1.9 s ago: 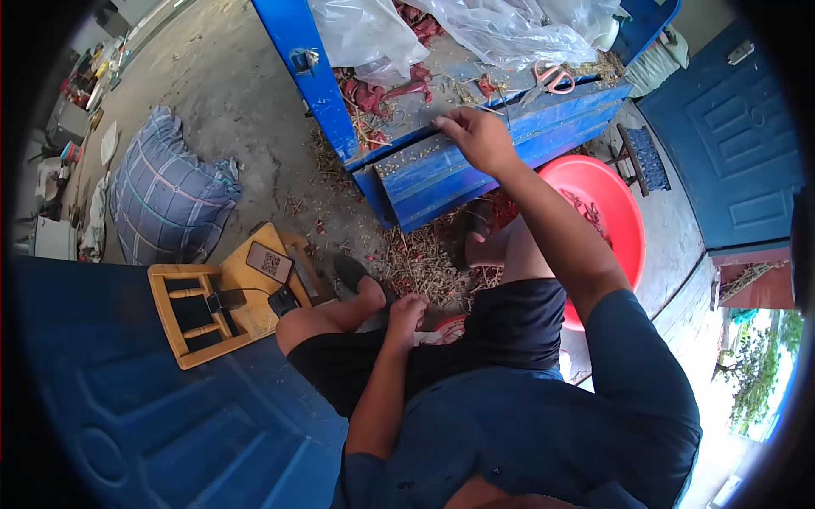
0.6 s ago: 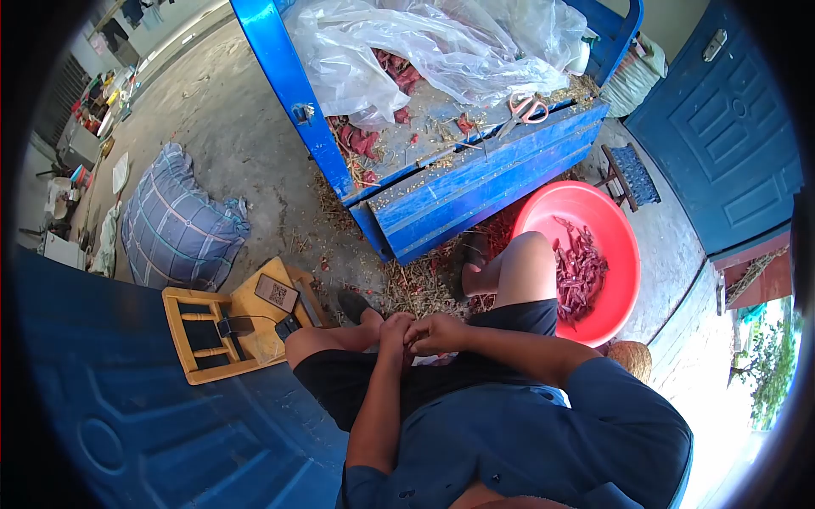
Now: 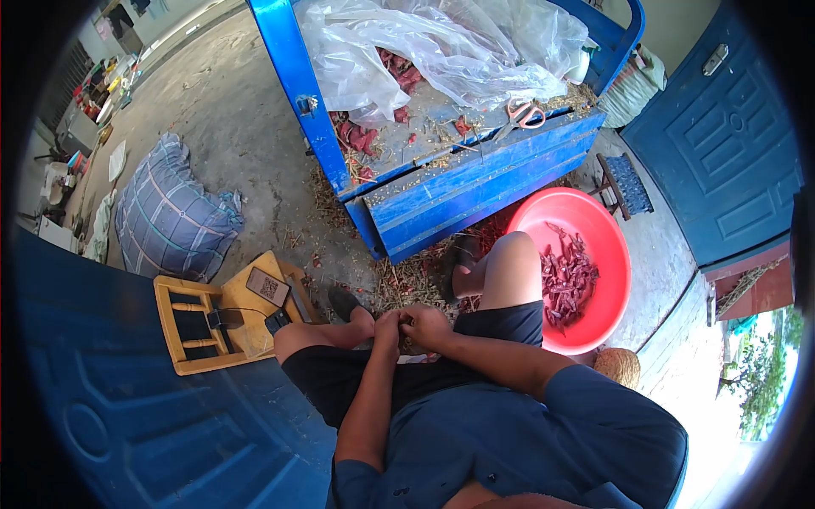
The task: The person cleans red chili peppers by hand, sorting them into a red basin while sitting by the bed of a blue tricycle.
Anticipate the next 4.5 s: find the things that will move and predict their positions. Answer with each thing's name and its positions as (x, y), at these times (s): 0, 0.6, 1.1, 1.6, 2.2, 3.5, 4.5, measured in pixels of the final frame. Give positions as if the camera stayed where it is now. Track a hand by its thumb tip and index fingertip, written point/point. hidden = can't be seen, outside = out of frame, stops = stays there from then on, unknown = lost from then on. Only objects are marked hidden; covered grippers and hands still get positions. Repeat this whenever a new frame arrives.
left hand: (398, 314)/(406, 312) (400, 319)/(408, 313) (407, 325)/(411, 320) (414, 335)/(419, 330) (407, 330)/(417, 331) (413, 311)/(419, 313) (408, 310)/(414, 312)
right hand: (404, 328)/(404, 318) (403, 313)/(403, 313) (407, 314)/(411, 315) (419, 317)/(419, 313) (413, 341)/(408, 332) (418, 304)/(421, 303) (419, 294)/(418, 300)

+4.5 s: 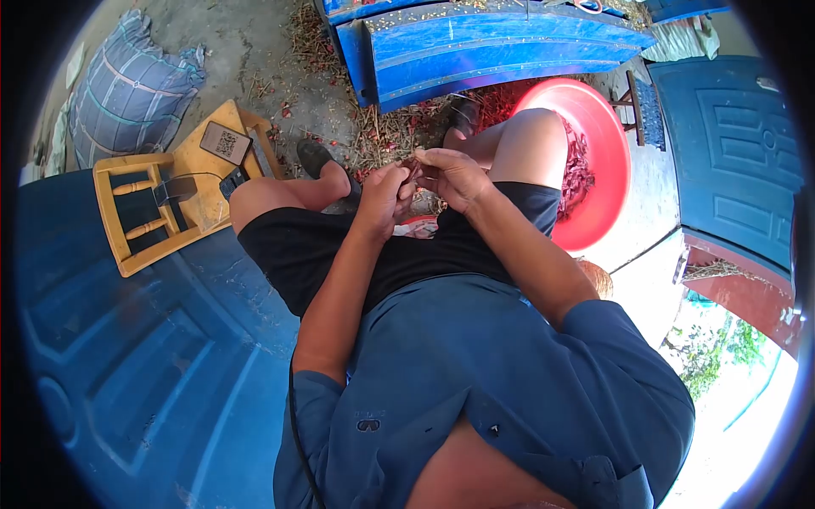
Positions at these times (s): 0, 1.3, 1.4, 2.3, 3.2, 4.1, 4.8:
dried red chili pepper: (410, 174) (418, 174) (409, 168) (388, 165) (587, 126) hidden hidden
left hand: (406, 170)/(413, 174) (424, 181)/(433, 187) (406, 171)/(414, 176) (383, 167)/(384, 169) (415, 177)/(418, 182) (403, 176)/(406, 180) (402, 181)/(404, 187)
right hand: (421, 151)/(418, 158) (432, 182)/(434, 175) (416, 168)/(422, 164) (434, 150)/(433, 134) (601, 129)/(605, 119) outside (502, 7)/outside

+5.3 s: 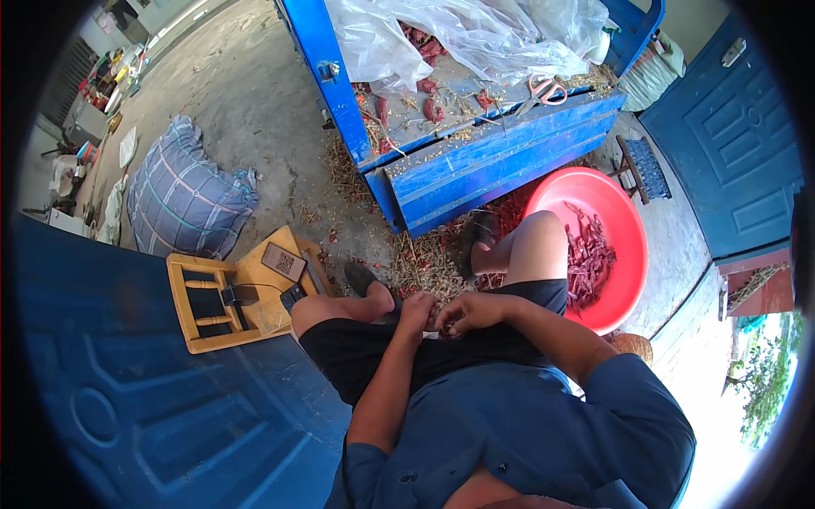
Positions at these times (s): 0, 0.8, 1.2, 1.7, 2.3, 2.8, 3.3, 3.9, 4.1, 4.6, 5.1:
dried red chili pepper: (436, 316) hidden hidden (421, 320) (418, 315) (415, 311) (421, 312) (429, 313) (434, 293) (433, 281) (422, 288)
left hand: (434, 297)/(437, 301) (411, 300)/(420, 301) (416, 306)/(424, 306) (417, 302)/(426, 302) (414, 301)/(425, 298) (410, 294)/(416, 294) (432, 310)/(435, 308) (434, 304)/(439, 297) (436, 298)/(440, 292) (432, 291)/(434, 290) (423, 294)/(426, 292)
right hand: (452, 328)/(441, 324) (414, 322)/(412, 319) (429, 332)/(424, 324) (421, 305)/(427, 300) (421, 310)/(422, 301) (417, 295)/(415, 292) (431, 301)/(432, 295) (436, 292)/(435, 292) (440, 279)/(440, 280) (448, 261)/(447, 265) (437, 287)/(431, 272)

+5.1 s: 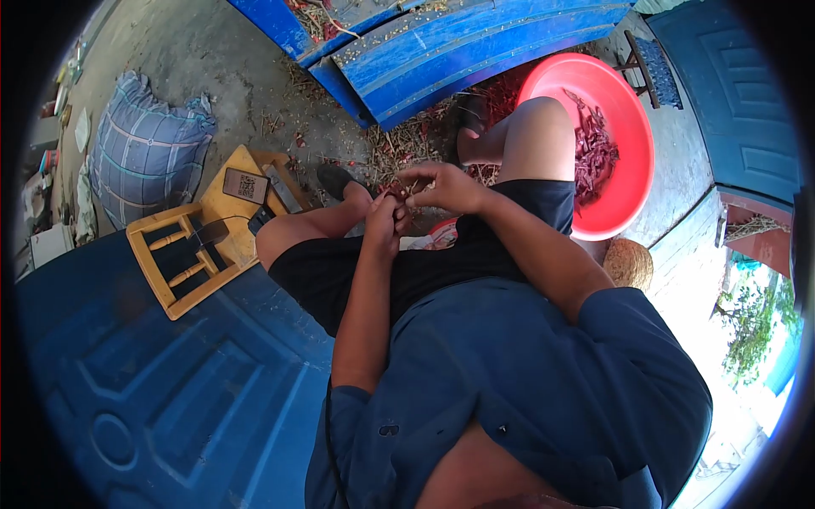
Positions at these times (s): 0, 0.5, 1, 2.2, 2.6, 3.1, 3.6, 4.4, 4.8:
dried red chili pepper: (397, 195) (592, 92) hidden hidden hidden hidden hidden hidden hidden
dried red chili pepper: outside outside outside hidden (401, 219) (400, 221) (414, 195) (416, 229) (410, 254)
left hand: (400, 201)/(404, 198) (414, 208)/(420, 206) (405, 205)/(410, 203) (386, 197)/(397, 196) (393, 201)/(402, 204) (397, 205)/(402, 209) (407, 191)/(419, 187) (392, 197)/(399, 196) (394, 207)/(404, 201)
right hand: (415, 193)/(407, 174) (610, 110)/(614, 100) outside (390, 228)/(387, 216) (400, 203)/(400, 199) (397, 201)/(400, 196) (419, 173)/(417, 180) (410, 211)/(406, 211) (402, 239)/(399, 238)

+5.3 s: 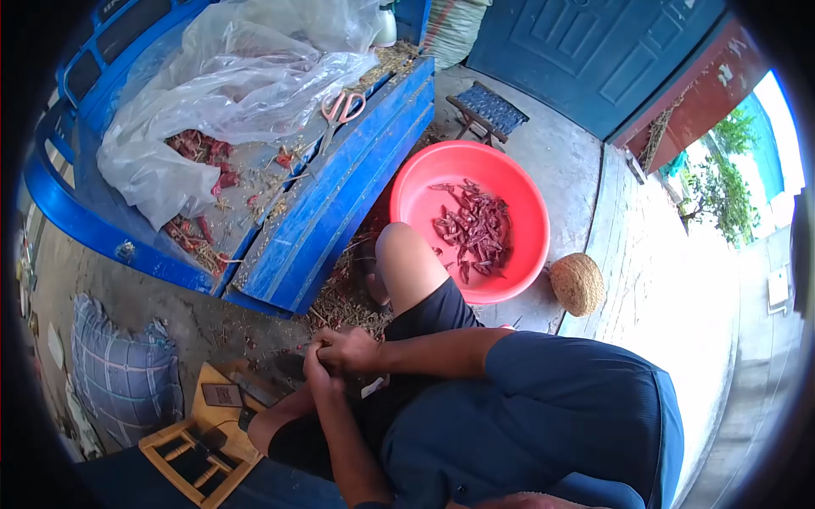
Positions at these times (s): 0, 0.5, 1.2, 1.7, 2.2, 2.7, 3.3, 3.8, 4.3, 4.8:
dried red chili pepper: hidden hidden hidden hidden (345, 372) (354, 343) hidden hidden hidden hidden
left hand: (314, 342)/(325, 335) (332, 336)/(348, 328) (354, 335)/(362, 340) (352, 343)/(357, 353) (333, 358)/(340, 361) (359, 350)/(363, 355) (367, 322)/(370, 330) (373, 310)/(375, 323) (376, 313)/(377, 331) (369, 330)/(367, 340)
right hand: (332, 363)/(324, 356) (344, 337)/(339, 334) (354, 330)/(356, 332) (360, 333)/(362, 329) (354, 355)/(333, 343) (361, 331)/(358, 325) (299, 196)/(299, 177) (240, 174)/(240, 168) (253, 180)/(251, 170) (382, 292)/(376, 289)

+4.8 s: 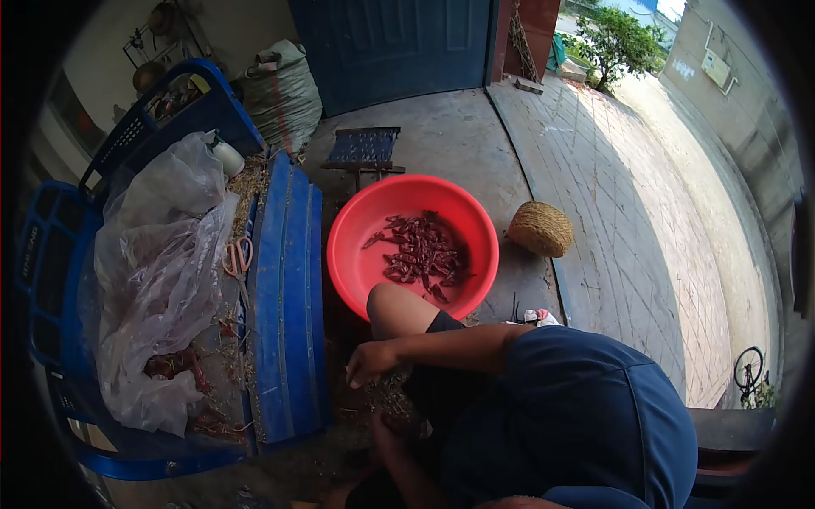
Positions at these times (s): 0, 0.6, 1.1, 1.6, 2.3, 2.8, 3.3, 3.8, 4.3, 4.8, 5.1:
dried red chili pepper: (360, 379) hidden hidden hidden (412, 431) (411, 445) stops
left hand: (379, 409)/(382, 417) (372, 432)/(382, 420) (371, 434)/(381, 421) (364, 433)/(373, 418) (382, 420)/(393, 413) (396, 432)/(404, 433) (386, 435)/(395, 434) (399, 424)/(403, 422) (382, 434)/(388, 431) (383, 437)/(390, 436) (388, 434)/(396, 435)
right hand: (352, 387)/(349, 386) (404, 457)/(395, 459) (395, 455)/(386, 459) (402, 455)/(395, 452) (388, 418)/(380, 414) (386, 430)/(390, 425) (382, 431)/(387, 430) (382, 419)/(385, 415) (380, 425)/(381, 423) (383, 434)/(383, 427) (385, 432)/(386, 426)

